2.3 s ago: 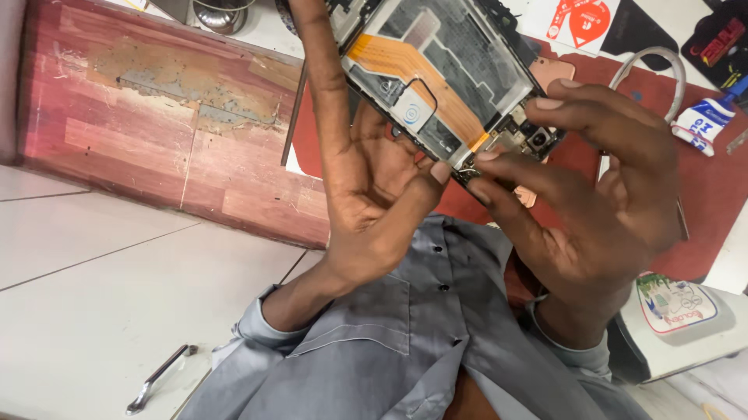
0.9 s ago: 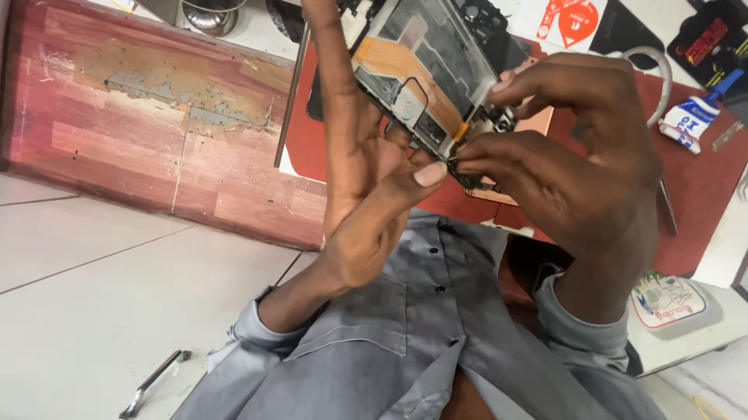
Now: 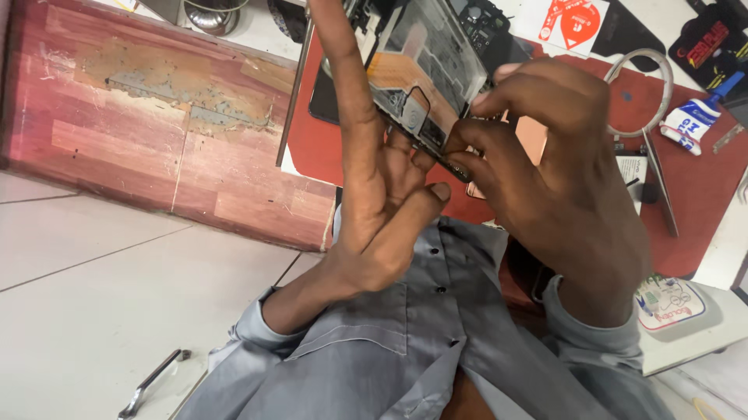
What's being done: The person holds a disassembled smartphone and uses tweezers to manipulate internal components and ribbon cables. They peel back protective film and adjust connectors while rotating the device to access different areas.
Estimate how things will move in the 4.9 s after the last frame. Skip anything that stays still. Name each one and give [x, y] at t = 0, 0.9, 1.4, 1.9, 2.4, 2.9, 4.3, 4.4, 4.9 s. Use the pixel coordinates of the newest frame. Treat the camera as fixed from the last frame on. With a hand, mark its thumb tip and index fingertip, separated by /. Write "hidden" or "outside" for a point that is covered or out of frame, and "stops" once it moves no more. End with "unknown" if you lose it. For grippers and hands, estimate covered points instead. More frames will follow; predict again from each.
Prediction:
disassembled smartphone with orange ribbon cable: [423, 70] [415, 70] [405, 66] [412, 73] [414, 76] [413, 75] [419, 66] [407, 54] [428, 58]
left hand: [421, 192]/[331, 33] [423, 164]/[311, 39] [422, 164]/[292, 29] [431, 173]/[286, 50] [434, 183]/[283, 52] [440, 182]/[282, 50] [448, 158]/[284, 47] [452, 132]/[271, 33] [455, 117]/[427, 18]
right hand: [451, 152]/[467, 138] [456, 154]/[469, 141] [463, 148]/[478, 144] [459, 176]/[480, 166] [462, 193]/[485, 171] [463, 191]/[485, 171] [473, 165]/[498, 137] [476, 145]/[522, 87] [488, 115]/[545, 32]

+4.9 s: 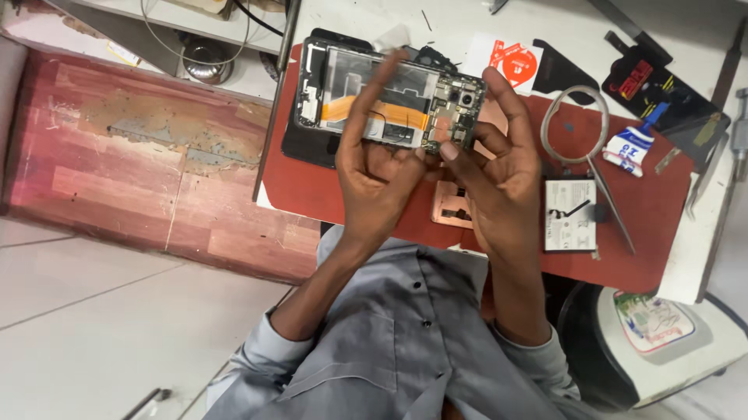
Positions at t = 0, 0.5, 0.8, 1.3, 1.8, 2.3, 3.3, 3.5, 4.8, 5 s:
disassembled smartphone with orange ribbon cable: [388, 100] [425, 117] [425, 119] [390, 126] [412, 117] [463, 121] [388, 117] [390, 114] [423, 144] [414, 150]
left hand: [417, 151]/[384, 67] [449, 159]/[437, 107] [450, 160]/[451, 139] [421, 165]/[419, 142] [448, 166]/[445, 138] [485, 173]/[483, 123] [417, 175]/[419, 123] [422, 172]/[426, 118] [450, 206]/[454, 129] [444, 205]/[451, 132]
right hand: [446, 148]/[492, 74] [482, 162]/[535, 83] [479, 163]/[535, 88] [451, 174]/[503, 96] [467, 172]/[529, 89] [512, 178]/[583, 89] [430, 178]/[509, 88] [440, 169]/[522, 74] [481, 207]/[555, 122] [477, 207]/[558, 137]

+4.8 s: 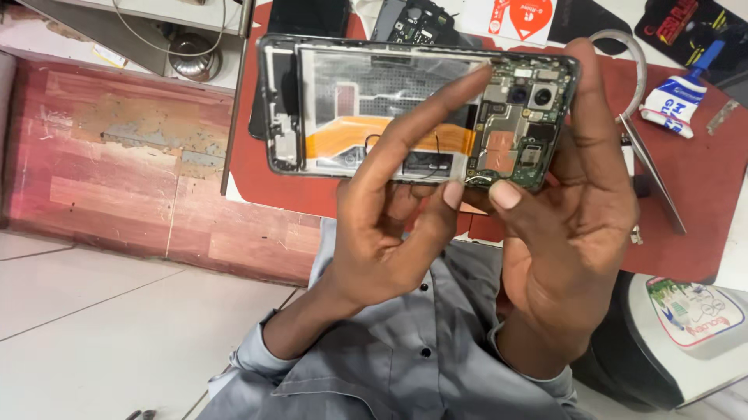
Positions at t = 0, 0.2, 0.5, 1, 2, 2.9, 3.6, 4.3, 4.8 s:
disassembled smartphone with orange ribbon cable: [415, 113] [404, 120] [389, 122] [389, 125] [390, 133] [389, 140] [394, 143] [396, 150] [392, 156]
left hand: [452, 187]/[453, 90] [445, 186]/[450, 94] [440, 182]/[443, 94] [453, 188]/[446, 102] [449, 204]/[449, 117] [457, 207]/[445, 129] [454, 203]/[434, 129] [457, 213]/[435, 124] [451, 220]/[433, 128]
right hand: [492, 187]/[581, 74] [487, 187]/[589, 89] [484, 180]/[503, 157] [482, 177]/[502, 159] [487, 195]/[505, 179] [474, 198]/[500, 187] [478, 199]/[502, 191] [490, 203]/[512, 184] [482, 207]/[507, 192]

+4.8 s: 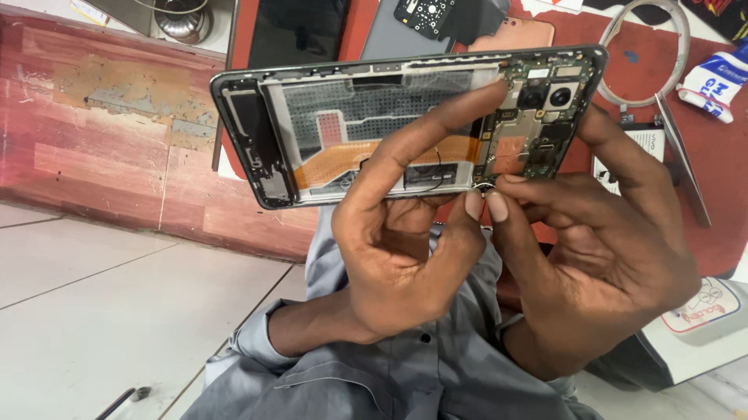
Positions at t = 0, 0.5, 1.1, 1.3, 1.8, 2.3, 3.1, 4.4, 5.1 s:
disassembled smartphone with orange ribbon cable: [406, 128] [399, 134] [409, 136] [422, 159] [425, 181] [428, 186] [414, 69] [398, 78] [398, 82]
left hand: [469, 200]/[454, 97] [469, 200]/[446, 107] [471, 207]/[463, 118] [481, 204]/[507, 133] [465, 227]/[519, 181] [468, 255]/[507, 169] [443, 155]/[444, 41] [454, 136]/[430, 70] [459, 144]/[433, 77]
right hand: [499, 188]/[528, 171] [489, 191]/[514, 183] [504, 194]/[531, 187] [507, 201]/[545, 187] [505, 211]/[549, 194] [512, 214]/[547, 203] [490, 137]/[508, 105] [473, 132]/[487, 125] [478, 137]/[488, 134]

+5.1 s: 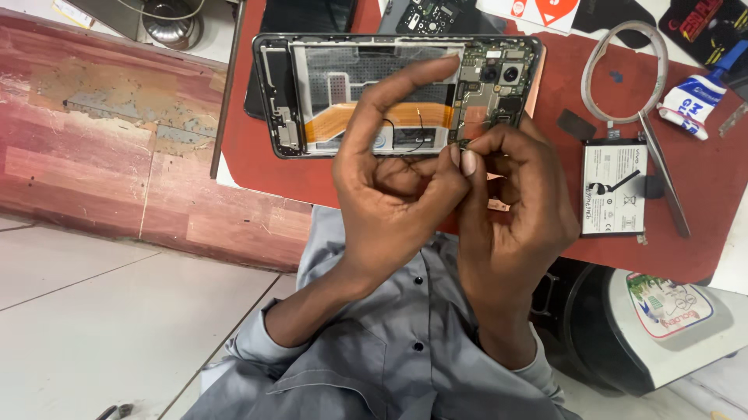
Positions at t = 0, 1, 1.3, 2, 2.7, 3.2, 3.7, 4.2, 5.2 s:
disassembled smartphone with orange ribbon cable: [396, 97] [397, 100] [398, 108] [397, 132] [399, 180] [399, 186] [402, 181] [406, 213] [399, 206]
left hand: [454, 158]/[431, 93] [453, 160]/[425, 85] [455, 169]/[426, 88] [465, 174]/[433, 95] [468, 215]/[441, 167] [467, 218]/[442, 173] [464, 215]/[440, 161] [475, 230]/[481, 198] [465, 236]/[449, 194]
right hand: [473, 151]/[482, 148] [483, 161]/[504, 146] [488, 170]/[563, 120] [484, 171]/[560, 120] [491, 198]/[601, 140] [490, 200]/[550, 157] [484, 202]/[541, 163] [492, 218]/[567, 183] [496, 220]/[568, 171]

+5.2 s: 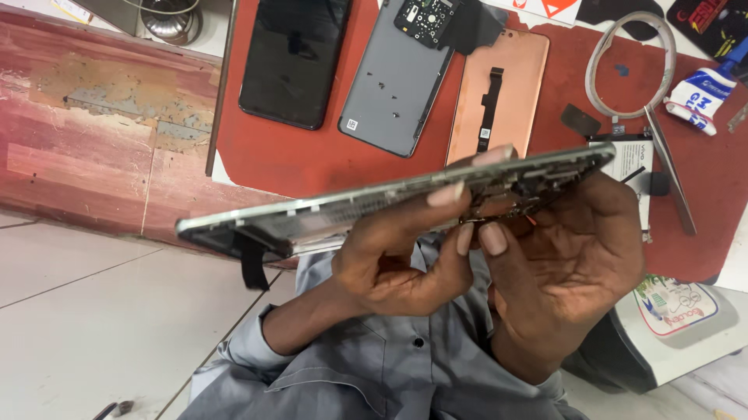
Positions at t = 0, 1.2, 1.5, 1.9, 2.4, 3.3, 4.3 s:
disassembled smartphone with orange ribbon cable: [397, 204] [375, 132] [378, 130] [375, 128] [380, 127] [385, 192] [390, 229]
left hand: [466, 234]/[449, 192] [442, 177]/[419, 85] [444, 179]/[409, 80] [445, 176]/[411, 86] [440, 180]/[407, 91] [466, 216]/[439, 152] [464, 234]/[479, 218]
right hand: [497, 218]/[571, 167] [463, 155]/[476, 149] [463, 157]/[477, 148] [452, 163]/[473, 154] [459, 167]/[480, 158] [486, 202]/[570, 149] [482, 216]/[582, 178]

